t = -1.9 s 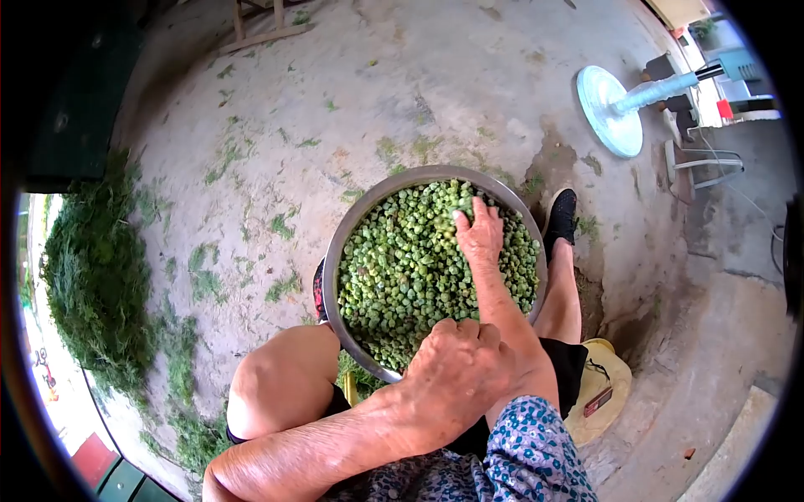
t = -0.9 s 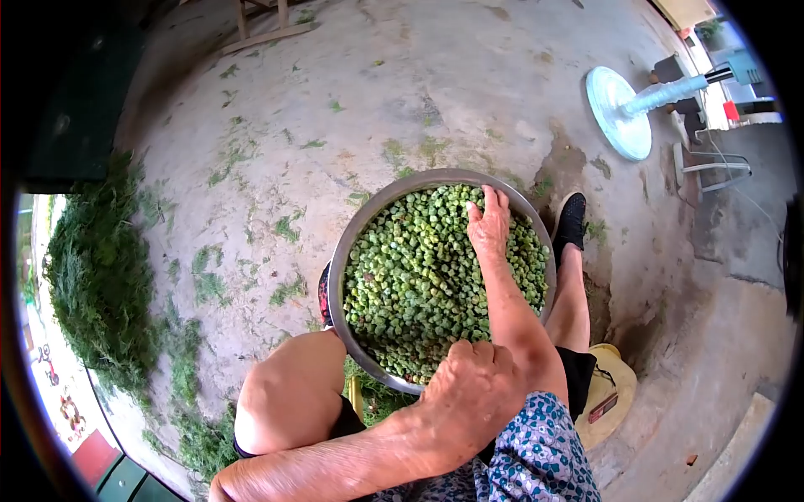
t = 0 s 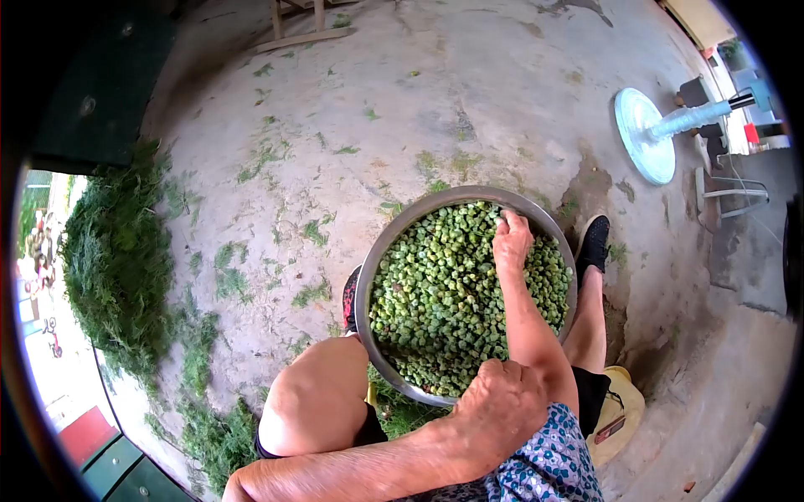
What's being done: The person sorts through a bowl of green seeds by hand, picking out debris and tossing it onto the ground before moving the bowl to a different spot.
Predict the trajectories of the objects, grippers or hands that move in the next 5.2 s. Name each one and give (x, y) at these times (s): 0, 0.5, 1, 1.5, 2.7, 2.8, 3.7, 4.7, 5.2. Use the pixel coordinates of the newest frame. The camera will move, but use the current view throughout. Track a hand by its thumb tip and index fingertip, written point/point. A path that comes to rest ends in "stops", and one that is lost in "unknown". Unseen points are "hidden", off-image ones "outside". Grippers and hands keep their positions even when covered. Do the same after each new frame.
left hand: (513, 407)/(512, 402) (508, 406)/(505, 398) (525, 370)/(529, 350) (505, 393)/(506, 382) (508, 405)/(507, 395) (507, 383)/(510, 367) (511, 397)/(513, 391) (522, 365)/(547, 316) (519, 387)/(541, 366)
right hand: (502, 220)/(505, 210) (495, 209)/(494, 209) (542, 334)/(544, 330) (535, 301)/(533, 303) (469, 288)/(466, 287) (486, 293)/(483, 295) (579, 232)/(579, 210) (527, 319)/(523, 312) (538, 389)/(531, 376)

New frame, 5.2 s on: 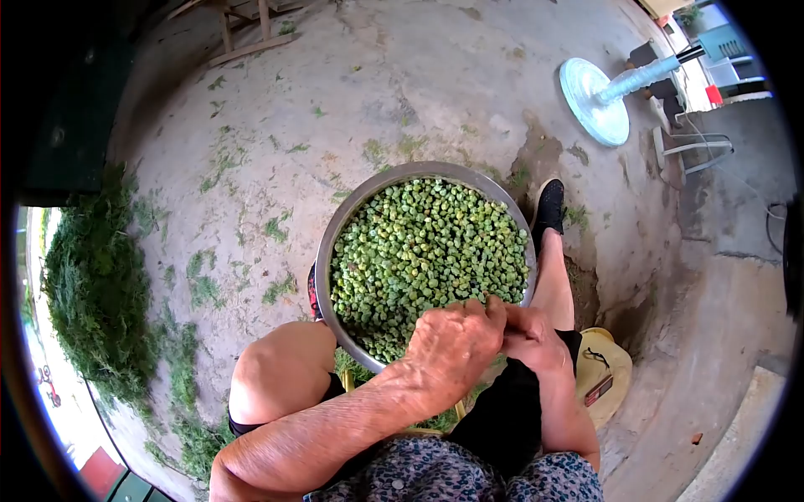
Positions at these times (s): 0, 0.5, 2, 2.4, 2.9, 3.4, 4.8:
left hand: (470, 337)/(487, 312) (458, 345)/(462, 337) (466, 349)/(466, 342) (463, 354)/(464, 347) (467, 354)/(466, 349) (466, 355)/(463, 349) (440, 422)/(430, 413)
right hand: (494, 340)/(485, 328) (541, 149)/(537, 139) (483, 220)/(479, 211) (486, 244)/(482, 232) (494, 221)/(490, 214) (441, 238)/(443, 233) (454, 411)/(452, 413)

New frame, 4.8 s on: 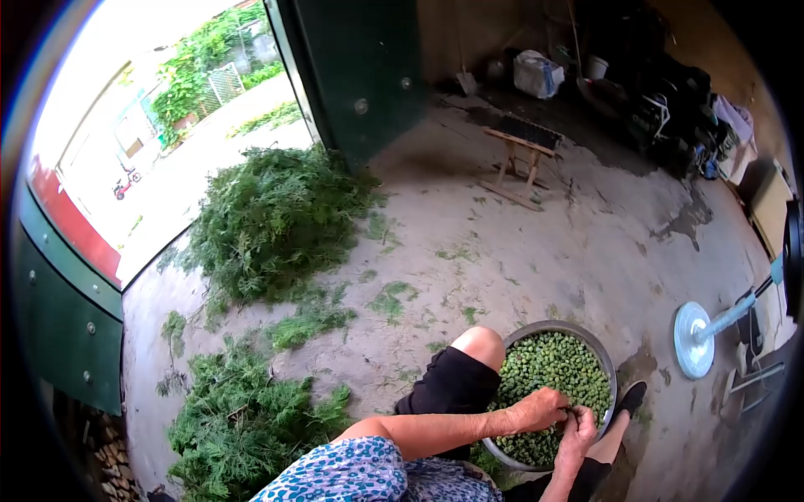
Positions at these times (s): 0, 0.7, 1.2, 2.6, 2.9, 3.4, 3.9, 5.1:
left hand: (561, 417)/(556, 412) (512, 432)/(509, 431) (515, 428)/(527, 427) (514, 453)/(518, 451) (531, 473)/(534, 470) (583, 418)/(584, 415) (575, 389)/(578, 383) (574, 405)/(572, 397)
right hand: (571, 412)/(569, 414) (519, 447)/(519, 446) (502, 452)/(503, 446) (587, 426)/(582, 421) (570, 432)/(566, 431) (575, 387)/(577, 384) (561, 340)/(570, 335) (559, 387)/(563, 384)

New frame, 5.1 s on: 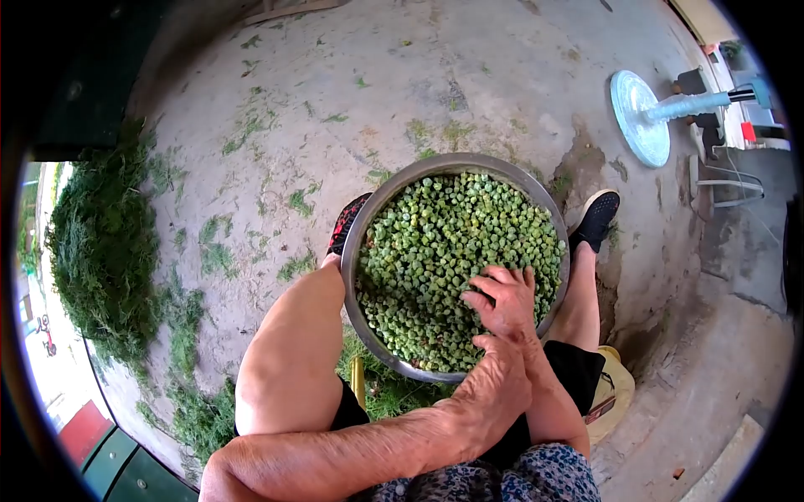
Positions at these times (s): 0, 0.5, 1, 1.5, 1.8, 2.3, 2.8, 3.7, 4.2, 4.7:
left hand: (496, 382)/(490, 365) (491, 373)/(495, 355) (496, 376)/(498, 356) (502, 386)/(494, 367) (492, 380)/(488, 361) (489, 378)/(490, 361) (505, 398)/(502, 382) (497, 393)/(487, 373) stops
right hand: (469, 296)/(476, 282) (455, 214)/(456, 203) (462, 206)/(465, 203) (478, 204)/(476, 204) (529, 147)/(528, 142) (462, 204)/(479, 186) (437, 249)/(444, 230) (502, 226)/(502, 221) (460, 210)/(463, 207) (480, 207)/(477, 205)

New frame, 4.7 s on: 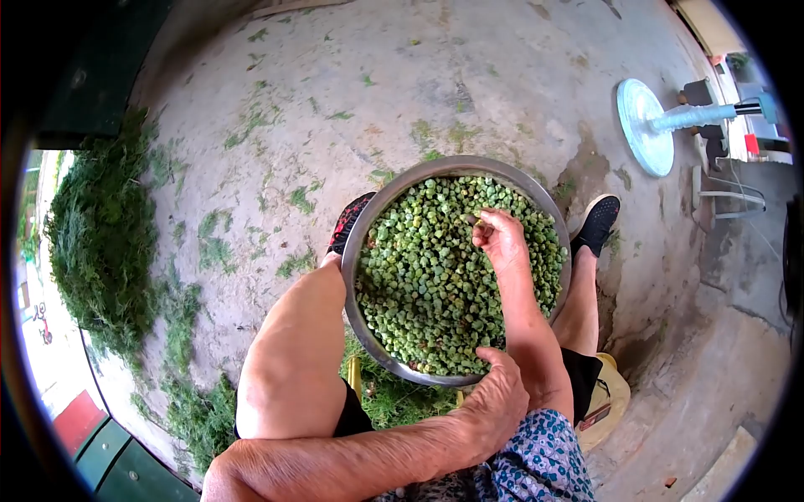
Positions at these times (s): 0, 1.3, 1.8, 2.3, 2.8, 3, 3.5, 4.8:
left hand: (492, 399)/(491, 377) (496, 413)/(489, 389) (498, 413)/(496, 389) (493, 406)/(493, 385) (481, 404)/(480, 384) (487, 388)/(477, 367) (555, 324)/(556, 277) (506, 382)/(507, 366)
right hand: (484, 212)/(481, 209) (493, 257)/(502, 259) (496, 266)/(495, 255) (545, 164)/(563, 150) (458, 191)/(461, 184) (470, 195)/(470, 194) (551, 301)/(548, 296) (451, 333)/(454, 320)

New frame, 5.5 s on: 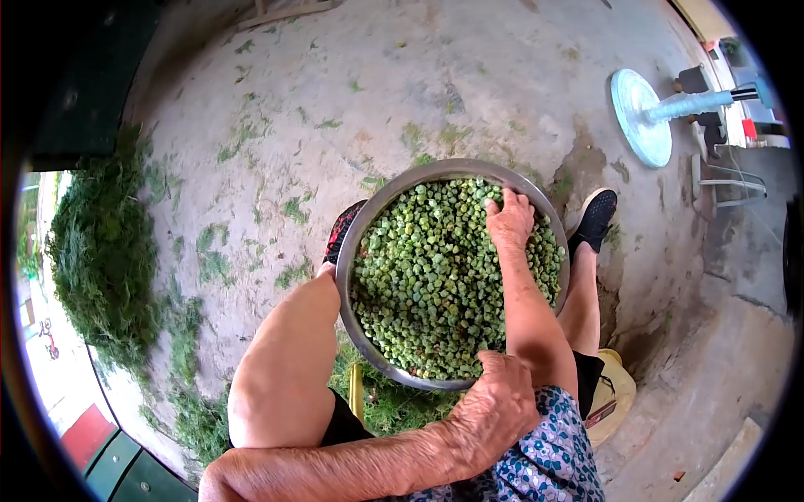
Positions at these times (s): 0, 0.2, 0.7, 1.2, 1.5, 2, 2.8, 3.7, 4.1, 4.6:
green seed with sprig: hidden hidden hidden (450, 218) (436, 218) (517, 328) (459, 453) (455, 433) hidden hidden
left hand: (493, 393)/(495, 377) (489, 392)/(492, 373) (482, 405)/(480, 388) (483, 400)/(481, 385) (481, 403)/(482, 386) (507, 348)/(510, 331) (448, 472)/(455, 456) (456, 449)/(457, 435) (455, 450)/(468, 437) (459, 451)/(474, 437)
right hand: (490, 201)/(506, 191) (462, 209)/(483, 196) (409, 302)/(418, 271) (449, 224)/(450, 210) (436, 223)/(437, 218) (506, 318)/(507, 311) (468, 444)/(468, 438) (459, 425)/(446, 427) (478, 429)/(455, 430) (478, 421)/(455, 423)

